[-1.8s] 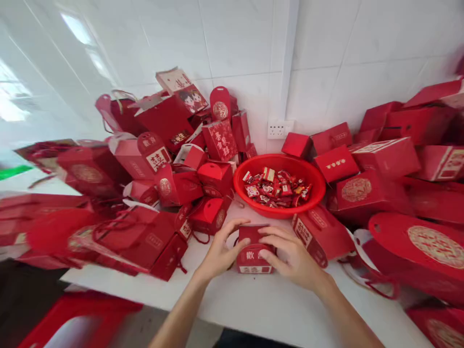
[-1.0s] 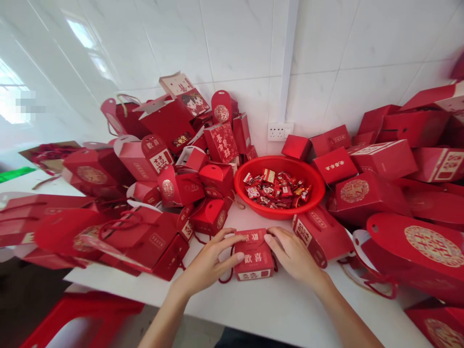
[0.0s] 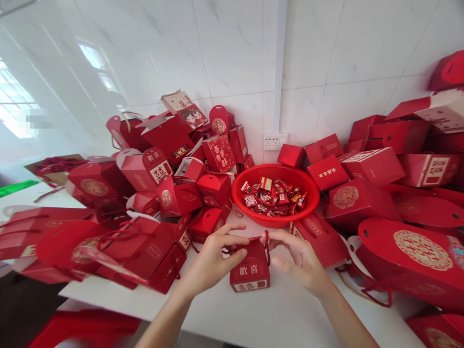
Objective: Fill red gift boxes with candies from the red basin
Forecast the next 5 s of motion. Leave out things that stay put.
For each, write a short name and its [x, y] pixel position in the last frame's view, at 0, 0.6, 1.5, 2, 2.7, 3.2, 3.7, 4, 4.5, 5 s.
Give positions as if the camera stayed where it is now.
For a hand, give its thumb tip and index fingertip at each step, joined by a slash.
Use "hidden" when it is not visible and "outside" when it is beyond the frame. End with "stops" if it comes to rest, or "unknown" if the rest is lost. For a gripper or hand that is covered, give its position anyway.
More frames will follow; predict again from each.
red gift box with cord handles: [249, 265] [267, 261] [266, 257] [266, 256] [264, 254] [260, 248] stops
left hand: [245, 249]/[253, 244] [260, 247]/[261, 243] [263, 249]/[250, 252] [265, 247]/[266, 239] [266, 245]/[263, 227] [255, 248]/[264, 223] [256, 246]/[255, 217] [257, 247]/[256, 219] [258, 245]/[258, 217] [265, 243]/[259, 218]
right hand: [273, 259]/[264, 237] [267, 257]/[261, 234] [264, 258]/[260, 230] [269, 253]/[264, 229] [270, 252]/[268, 227] [272, 252]/[266, 230] [271, 252]/[266, 230] [269, 254]/[263, 230] [266, 256]/[259, 229] [265, 257]/[259, 228]

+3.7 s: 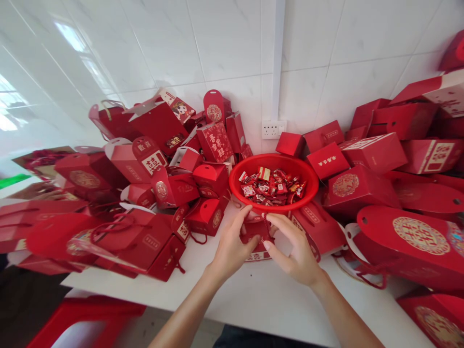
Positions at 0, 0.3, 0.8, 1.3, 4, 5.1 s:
red gift box with cord handles: [256, 237] [255, 237] [256, 238] [256, 239] outside [71, 303]
left hand: [253, 235]/[252, 207] [255, 235]/[254, 208] [255, 233]/[256, 206] [263, 231]/[257, 207] outside [29, 285]/[21, 279]
right hand: [268, 241]/[263, 219] [266, 242]/[260, 219] [263, 244]/[256, 218] [263, 245]/[256, 217] [303, 280]/[299, 270] [300, 281]/[297, 275]

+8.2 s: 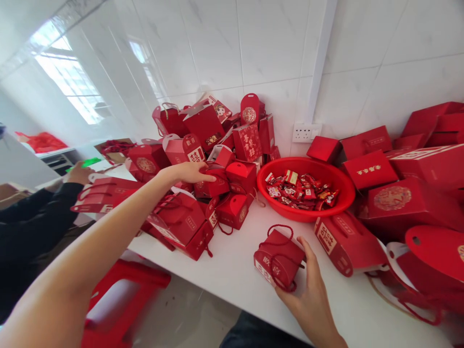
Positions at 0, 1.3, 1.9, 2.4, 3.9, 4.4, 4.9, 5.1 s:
small red box with gold emblem: [212, 182] [231, 241] [232, 242] [231, 252] [200, 174] [205, 176] stops
left hand: [218, 178]/[208, 169] [230, 255]/[222, 239] [203, 209]/[210, 207] unknown
right hand: [277, 273]/[300, 238] [232, 258]/[240, 243] [229, 256]/[231, 225] [227, 259]/[227, 233] [199, 179]/[201, 162] [204, 186]/[207, 173] [209, 183]/[211, 177] [211, 182]/[214, 177]

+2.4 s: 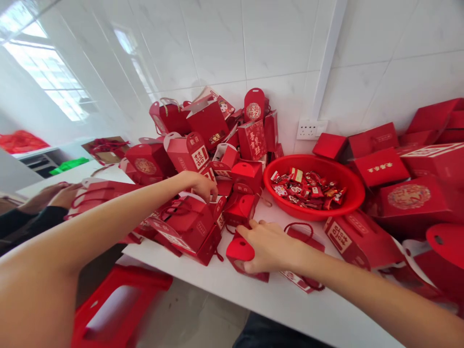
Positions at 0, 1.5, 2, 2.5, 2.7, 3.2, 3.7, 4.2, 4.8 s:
red gift box with cord handles: [304, 259] [304, 259] [304, 259] [304, 259] [304, 259] [304, 259] [304, 259] [297, 257] [233, 157]
small red box with gold emblem: [246, 256] [208, 175] [212, 176] [214, 177] [215, 179] [215, 179] [217, 181] [216, 180] [217, 187]
right hand: [245, 265]/[241, 237] [208, 180]/[208, 162] [212, 187]/[213, 173] [218, 184]/[218, 177] [219, 183]/[221, 178] [222, 182]/[221, 176] [268, 195]/[263, 176] [298, 269]/[290, 234] [232, 156]/[237, 128]

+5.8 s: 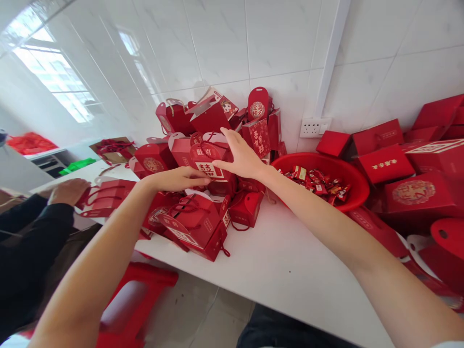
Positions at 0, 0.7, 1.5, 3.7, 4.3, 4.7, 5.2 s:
red gift box with cord handles: [373, 230] [373, 230] [373, 230] [398, 243] [338, 253] [323, 240] [323, 243]
red gift box with cord handles: [192, 220] [195, 215] [206, 199] [205, 195] stops
left hand: [214, 182]/[209, 187] [194, 226]/[195, 185] [213, 202]/[205, 172] [357, 220]/[368, 223] [302, 222]/[310, 225] [288, 215]/[295, 218] [291, 218]/[293, 220]
right hand: [213, 163]/[217, 130] [270, 231]/[271, 199] [297, 238]/[297, 219] unknown

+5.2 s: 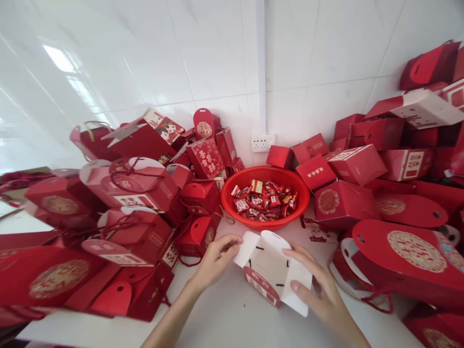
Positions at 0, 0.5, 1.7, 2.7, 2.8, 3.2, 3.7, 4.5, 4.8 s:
white and red candy packet: hidden hidden [262, 197] [258, 190] [258, 190] [256, 193] [259, 189] stops
left hand: [238, 245]/[243, 246] [247, 202]/[246, 200] [247, 199]/[258, 182] [248, 190]/[249, 195] [248, 191]/[249, 196] [250, 190]/[254, 195] [242, 184]/[252, 197] [250, 191]/[247, 204] [253, 194]/[252, 199]
right hand: [291, 279]/[283, 251] [296, 251]/[287, 226] [267, 195]/[267, 188] [267, 184]/[268, 194] [267, 184]/[267, 193] [264, 187]/[265, 197] [266, 184]/[264, 192] [271, 184]/[274, 194] [268, 185]/[270, 194]

